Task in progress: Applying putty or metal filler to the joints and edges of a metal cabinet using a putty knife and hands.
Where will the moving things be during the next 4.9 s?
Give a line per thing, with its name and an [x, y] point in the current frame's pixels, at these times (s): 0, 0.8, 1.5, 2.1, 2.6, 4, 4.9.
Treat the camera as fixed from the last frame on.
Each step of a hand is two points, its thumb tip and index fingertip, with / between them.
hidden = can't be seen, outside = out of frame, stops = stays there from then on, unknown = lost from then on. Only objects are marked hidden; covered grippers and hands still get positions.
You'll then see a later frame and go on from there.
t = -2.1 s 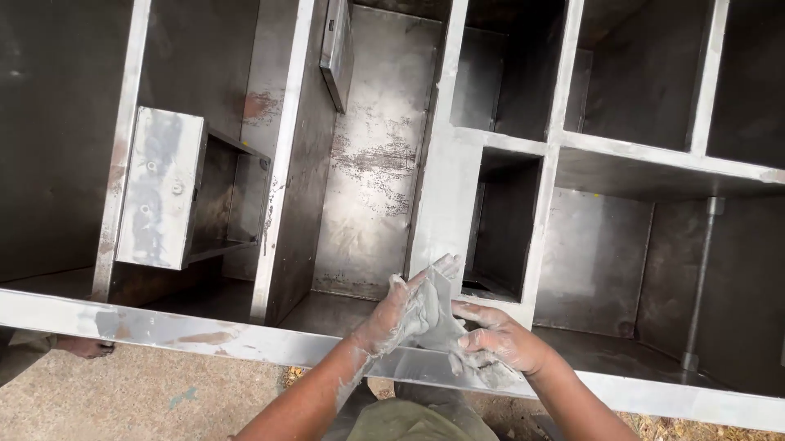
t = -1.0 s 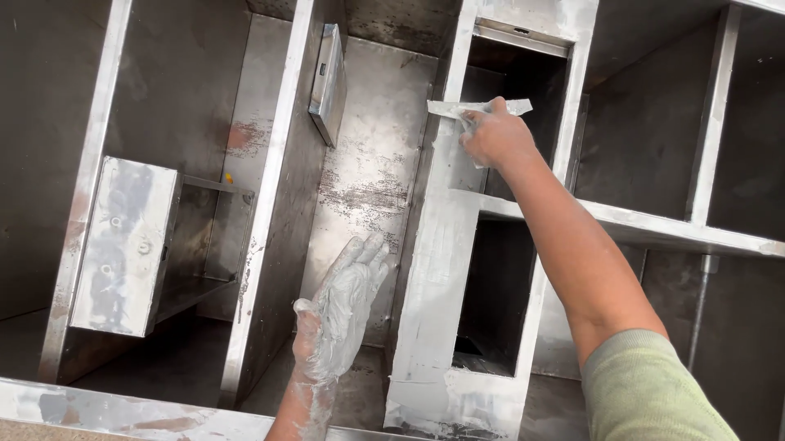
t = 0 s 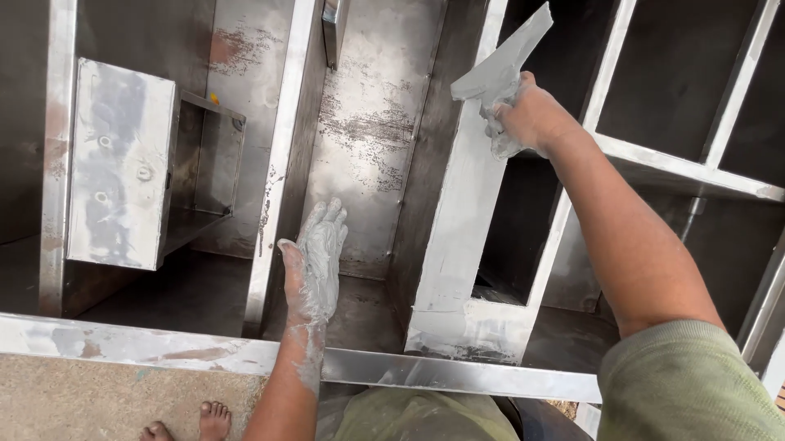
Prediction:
putty-covered wide putty knife: [500, 71] [470, 367] [463, 350] [501, 295] [569, 372] [563, 312] [537, 339]
left hand: [280, 241]/[323, 201] [323, 259]/[335, 213] outside/[388, 363] outside/[379, 382] [428, 428]/[422, 333] outside/[442, 363] outside/[399, 379]
right hand: [498, 109]/[526, 75] [454, 406]/[446, 367] [488, 366]/[477, 365] [544, 319]/[507, 302] [618, 400]/[579, 380] [601, 327]/[565, 330] [560, 373]/[526, 355]

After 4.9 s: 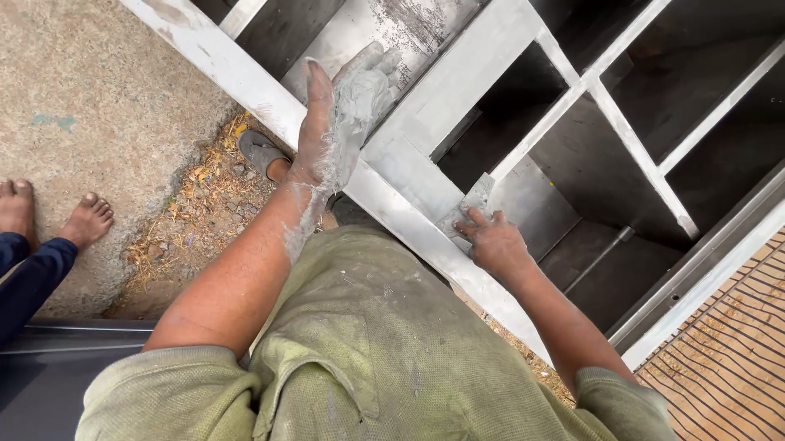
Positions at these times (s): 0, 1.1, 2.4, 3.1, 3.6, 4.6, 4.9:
putty-covered wide putty knife: [473, 208] [505, 198] [534, 194] [502, 199] [520, 196] [534, 179] [537, 145]
left hand: [307, 64]/[378, 47] [462, 150]/[489, 138] [445, 142]/[472, 134] [475, 152]/[506, 151] [477, 152]/[506, 150] [483, 107]/[512, 116] [499, 101]/[524, 113]
right hand: [479, 244]/[456, 222] [514, 233]/[499, 211] [540, 232]/[525, 208] [513, 239]/[497, 215] [530, 225]/[510, 215] [545, 213]/[532, 188] [545, 182]/[529, 160]

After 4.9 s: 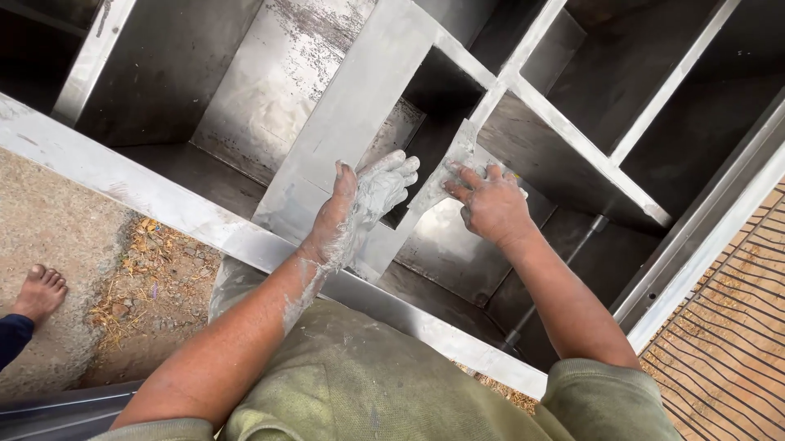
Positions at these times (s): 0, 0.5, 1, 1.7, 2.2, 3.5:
putty-covered wide putty knife: [454, 169] [476, 145] [501, 143] [504, 114] [503, 116] [518, 92]
left hand: [342, 163]/[402, 156] [392, 138]/[440, 143] [359, 143]/[408, 146] [397, 125]/[435, 135] [387, 121]/[427, 130] [301, 165]/[355, 155]
right hand: [468, 209]/[448, 186] [493, 190]/[473, 165] [514, 186]/[501, 159] [518, 153]/[503, 128] [523, 156]/[500, 133] [508, 126]/[541, 94]

